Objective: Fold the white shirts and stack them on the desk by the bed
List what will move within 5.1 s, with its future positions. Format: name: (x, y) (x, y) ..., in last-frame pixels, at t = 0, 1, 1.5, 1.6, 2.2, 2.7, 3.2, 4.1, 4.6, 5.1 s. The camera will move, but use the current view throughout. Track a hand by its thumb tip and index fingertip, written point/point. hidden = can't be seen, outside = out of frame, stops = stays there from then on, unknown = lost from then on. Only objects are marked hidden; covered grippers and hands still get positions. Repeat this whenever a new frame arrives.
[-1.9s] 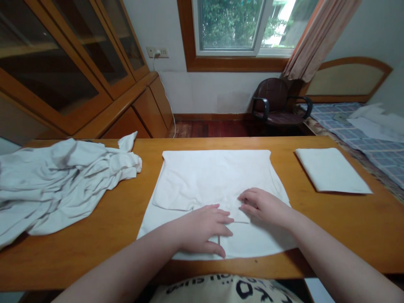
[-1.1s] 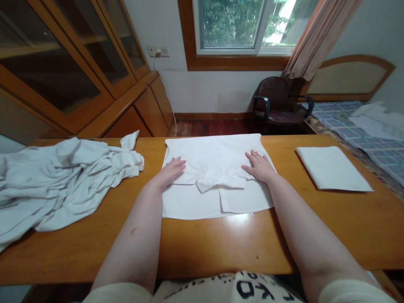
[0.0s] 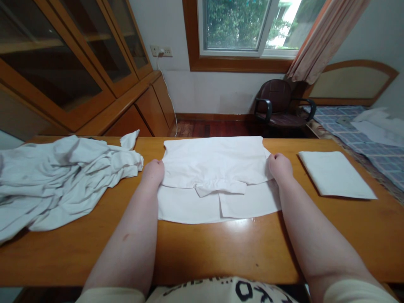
right hand: (272, 155)/(270, 160) (235, 181)/(239, 185) (233, 184)/(244, 186) (234, 183)/(246, 185) (235, 182)/(242, 181) (225, 188)/(219, 173) (226, 183)/(222, 171) (227, 179)/(233, 182) (233, 194)/(235, 190) (235, 183)/(237, 186)

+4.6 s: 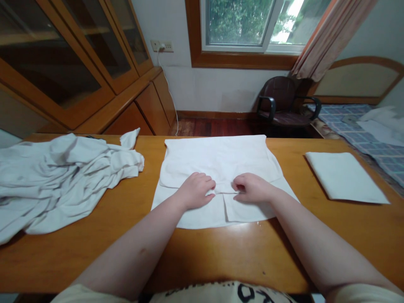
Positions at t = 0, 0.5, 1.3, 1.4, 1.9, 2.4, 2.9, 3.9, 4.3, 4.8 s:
white collared shirt: (222, 177) (222, 177) (222, 181) (223, 184) (221, 183) (222, 185) (223, 185) (224, 185) (224, 176) (228, 189)
left hand: (213, 197)/(212, 192) (207, 190)/(206, 194) (190, 170)/(179, 165) (195, 163)/(185, 160) (201, 150)/(197, 141) (185, 147)/(174, 139) (183, 148)/(178, 141) (180, 157)/(179, 143) (179, 153)/(177, 144) (173, 164)/(170, 159)
right hand: (238, 197)/(240, 193) (241, 185)/(242, 189) (247, 174)/(257, 166) (242, 168)/(251, 160) (228, 154)/(233, 144) (257, 150)/(269, 143) (269, 149)/(272, 149) (271, 165)/(270, 162) (270, 154)/(271, 154) (281, 164)/(282, 162)

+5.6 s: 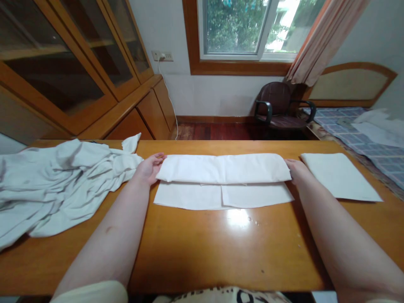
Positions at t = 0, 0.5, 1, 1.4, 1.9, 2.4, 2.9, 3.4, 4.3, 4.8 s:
left hand: (162, 161)/(162, 155) (175, 160)/(176, 158) (171, 163)/(169, 164) (171, 163)/(173, 164) (173, 171)/(174, 174) (170, 186)/(174, 180) (165, 193)/(168, 184) (169, 165)/(167, 171) (196, 169)/(190, 156) unknown
right hand: (277, 163)/(277, 162) (277, 160)/(275, 160) (277, 165)/(279, 169) (275, 170)/(273, 171) (276, 178)/(273, 176) (280, 184)/(279, 183) (278, 187)/(278, 184) (277, 160)/(275, 167) (253, 168)/(255, 155) (251, 168)/(259, 157)

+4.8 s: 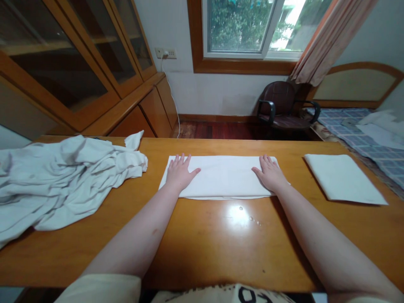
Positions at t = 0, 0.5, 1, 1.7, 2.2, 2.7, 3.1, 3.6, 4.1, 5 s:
right hand: (254, 168)/(262, 158) (198, 167)/(202, 153) (242, 163)/(245, 155) (261, 162)/(266, 154) (262, 162)/(266, 154) (260, 160)/(266, 153) (191, 187)/(194, 170) (259, 173)/(264, 161) unknown

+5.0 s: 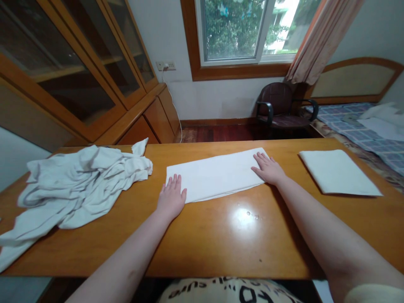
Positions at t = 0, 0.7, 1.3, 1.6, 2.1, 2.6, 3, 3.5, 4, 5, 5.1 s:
white collared shirt: (218, 175) (214, 182) (215, 182) (215, 182) (213, 181) (231, 169) (239, 167) (235, 165) (231, 173) (229, 178) (229, 179)
left hand: (184, 188)/(179, 176) (177, 188)/(167, 180) (169, 187)/(168, 185) (174, 191)/(174, 185) (173, 196)/(176, 190) (206, 165)/(206, 163) (229, 153)/(228, 156) (234, 166)/(232, 165) (208, 169)/(206, 163) (212, 190)/(210, 182) (212, 193)/(211, 183)
right hand: (253, 166)/(255, 155) (212, 186)/(217, 168) unknown

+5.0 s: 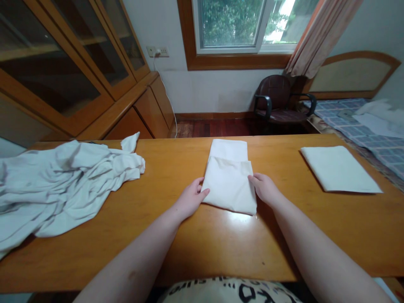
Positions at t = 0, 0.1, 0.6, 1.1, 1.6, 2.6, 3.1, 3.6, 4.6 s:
left hand: (211, 191)/(209, 181) (211, 194)/(210, 183) (209, 188)/(208, 185) (206, 184)/(203, 174) (211, 165)/(211, 162) (225, 177)/(223, 166) (232, 186)/(228, 168) (236, 192)/(229, 169) (230, 188)/(226, 168)
right hand: (249, 177)/(247, 185) (249, 177)/(247, 186) (248, 176)/(247, 184) (246, 170)/(248, 168) (243, 164)/(242, 170) (240, 166)/(243, 171) (241, 166)/(242, 170) (242, 167)/(243, 171) (227, 182)/(227, 168)

